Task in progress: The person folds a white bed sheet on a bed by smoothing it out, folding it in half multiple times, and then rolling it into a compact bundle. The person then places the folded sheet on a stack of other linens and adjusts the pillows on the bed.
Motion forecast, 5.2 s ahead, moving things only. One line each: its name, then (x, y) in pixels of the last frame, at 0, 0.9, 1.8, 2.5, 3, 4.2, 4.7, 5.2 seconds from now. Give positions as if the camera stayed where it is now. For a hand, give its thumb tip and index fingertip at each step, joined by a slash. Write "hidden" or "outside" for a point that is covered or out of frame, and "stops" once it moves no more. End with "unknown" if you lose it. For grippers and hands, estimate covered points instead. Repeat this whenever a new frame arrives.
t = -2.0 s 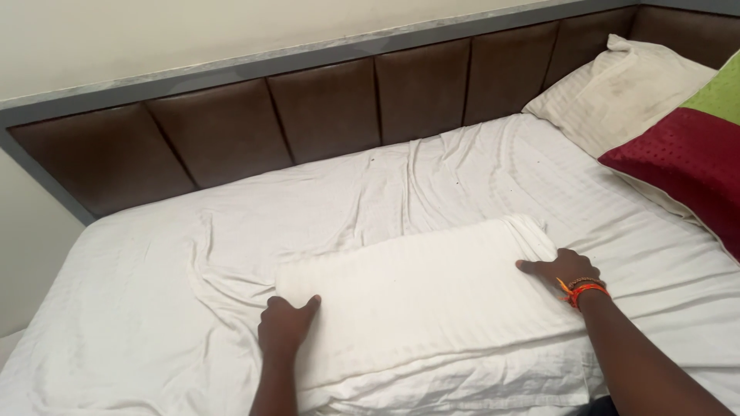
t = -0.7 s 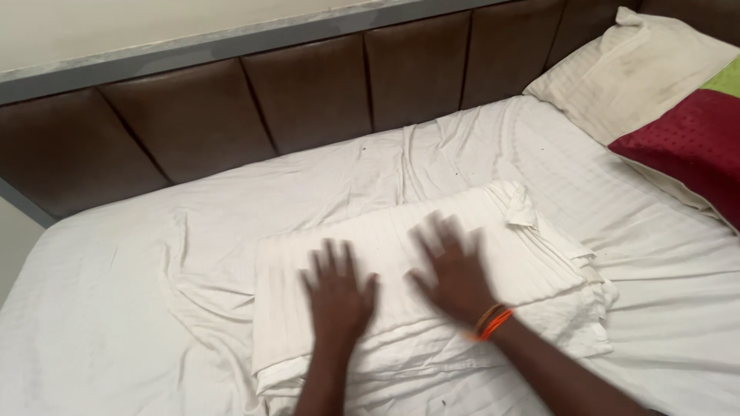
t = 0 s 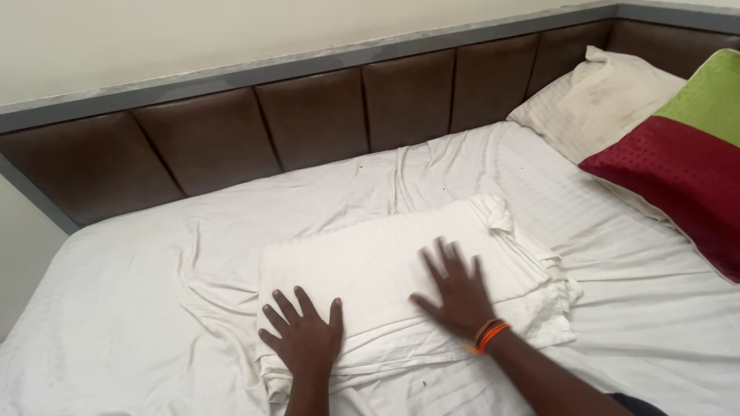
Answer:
folded white bed sheet: (405, 295) (405, 295) (405, 295) (405, 295) (405, 295) (413, 295) (415, 289) (426, 305)
left hand: (337, 303)/(294, 289) (327, 296)/(281, 284) (331, 296)/(285, 284) (343, 293)/(295, 270) (379, 321)/(348, 284) (301, 289)/(283, 296) (285, 301)/(286, 298) (285, 258)/(290, 268)
right hand: (414, 296)/(431, 249) (402, 303)/(419, 260) (399, 310)/(409, 269) (453, 275)/(486, 242) (427, 306)/(439, 264) (447, 251)/(477, 214) (253, 390)/(291, 289) (327, 303)/(332, 286)

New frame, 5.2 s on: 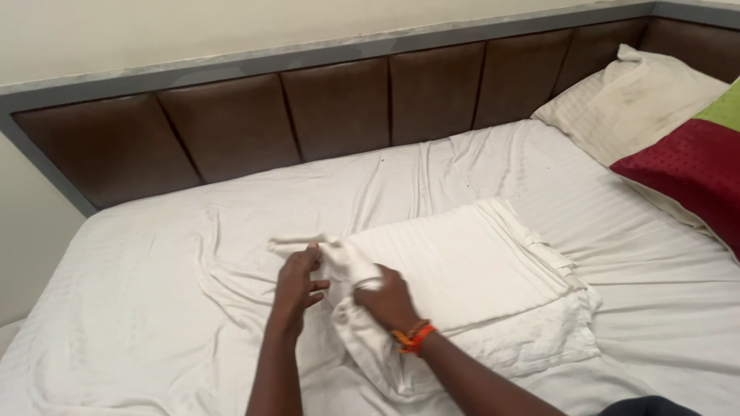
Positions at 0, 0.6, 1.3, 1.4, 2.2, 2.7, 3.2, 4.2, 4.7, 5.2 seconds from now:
folded white bed sheet: (457, 298) (457, 280) (459, 260) (468, 253) (484, 259) (483, 272) (482, 267) (413, 282) (415, 285) (416, 278)
left hand: (316, 249)/(318, 259) (389, 220)/(358, 200) (417, 182)/(403, 177) (444, 171)/(430, 162) (466, 211)/(454, 190) (470, 227)/(445, 204) (448, 204)/(418, 225) (363, 269)/(342, 281) (361, 275)/(338, 275) (364, 278)/(339, 278)
right hand: (355, 294)/(360, 277) (456, 292)/(440, 280) (481, 262)/(496, 242) (509, 255)/(512, 243) (519, 247)/(528, 208) (488, 247)/(528, 223) (510, 260)/(526, 245) (437, 263)/(446, 230) (457, 271)/(487, 248) (461, 232)/(472, 219)

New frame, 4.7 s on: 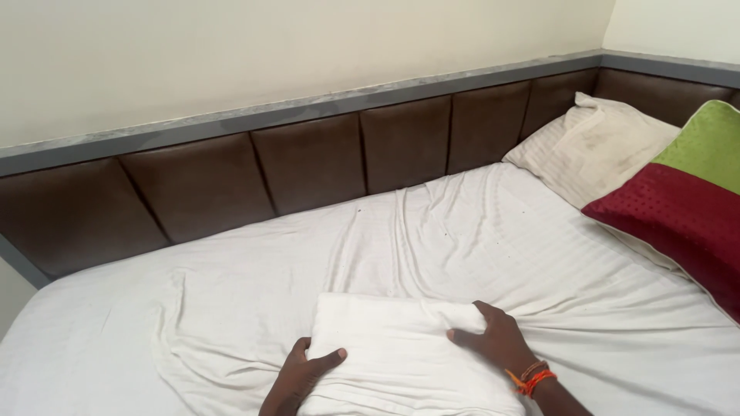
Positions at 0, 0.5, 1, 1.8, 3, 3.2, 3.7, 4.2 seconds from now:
left hand: (345, 350)/(320, 346) (348, 354)/(321, 351) (385, 321)/(366, 292) (386, 340)/(346, 307) (380, 354)/(355, 315) (399, 392)/(384, 337) (357, 352)/(306, 340) (339, 365)/(339, 356)
right hand: (449, 337)/(478, 307) (450, 295)/(460, 280) (409, 327)/(417, 284) (409, 357)/(436, 307) (439, 328)/(469, 283) (401, 373)/(398, 325) (424, 349)/(447, 294) (453, 327)/(474, 305)

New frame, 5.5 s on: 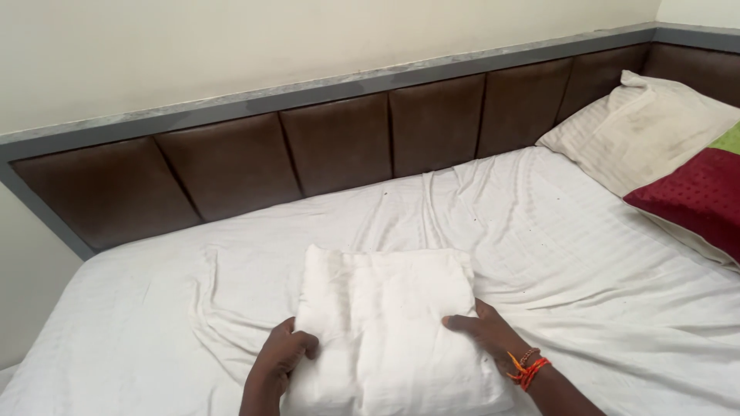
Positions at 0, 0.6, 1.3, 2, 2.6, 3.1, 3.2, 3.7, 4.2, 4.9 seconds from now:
folded white bed sheet: (391, 333) (361, 329) (194, 252) (141, 243) (131, 248) (129, 249) (125, 250) (106, 264) (103, 266) (120, 256)
left hand: (312, 352)/(313, 329) (307, 306)/(273, 333) (130, 261)/(101, 275) (95, 236)/(71, 254) (121, 252)/(83, 266) (126, 262)/(80, 274) (119, 261)/(74, 270) (114, 267)/(76, 277) (118, 265)/(73, 272) (122, 268)/(75, 279)
right hand: (444, 319)/(447, 305) (408, 311)/(427, 306) (246, 244)/(263, 204) (198, 226)/(228, 202) (192, 239)/(217, 228) (193, 243)/(218, 233) (197, 252)/(221, 246) (195, 250)/(218, 243) (200, 255)/(221, 248) (205, 259)/(228, 254)

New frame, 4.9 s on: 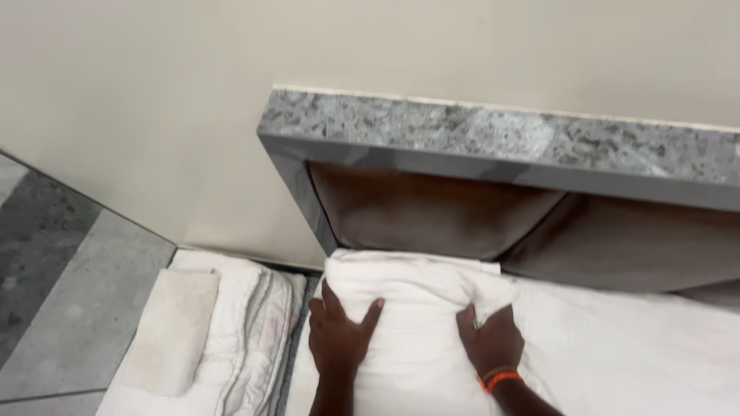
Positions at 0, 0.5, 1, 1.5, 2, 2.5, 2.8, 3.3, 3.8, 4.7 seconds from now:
folded white bed sheet: (416, 337) (407, 349) (387, 366) (134, 355) (36, 335) (54, 397) (53, 400) (106, 362) (160, 323) (158, 309)
left hand: (383, 303)/(323, 282) (373, 310)/(314, 286) (346, 317)/(320, 305) (83, 299)/(86, 250) (67, 325)/(113, 296) (24, 345)/outside outside/(49, 302) (57, 309)/(64, 295) (128, 275)/(108, 262) (200, 355)/(196, 289)
right hand: (467, 311)/(493, 313) (456, 307)/(494, 297) (428, 332)/(459, 315) (220, 376)/(245, 348) (39, 370)/(89, 272) (20, 375)/(42, 326) (16, 394)/(49, 345) (130, 322)/(152, 308) (179, 284)/(209, 276) (188, 341)/(220, 275)

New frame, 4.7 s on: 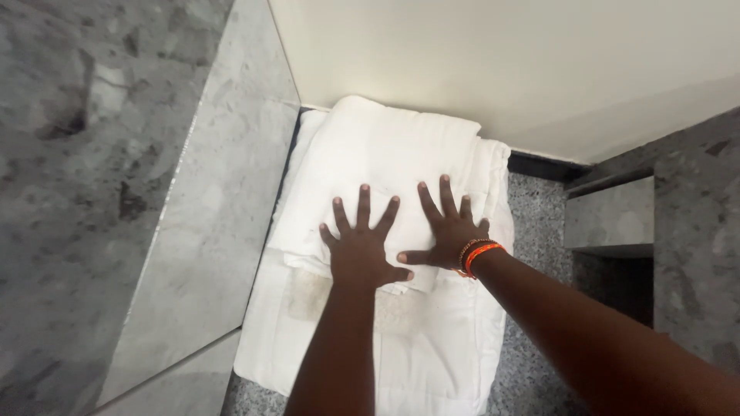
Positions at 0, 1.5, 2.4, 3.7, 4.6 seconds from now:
left hand: (410, 279)/(395, 198) outside outside outside outside
right hand: (397, 262)/(418, 182) outside outside outside outside

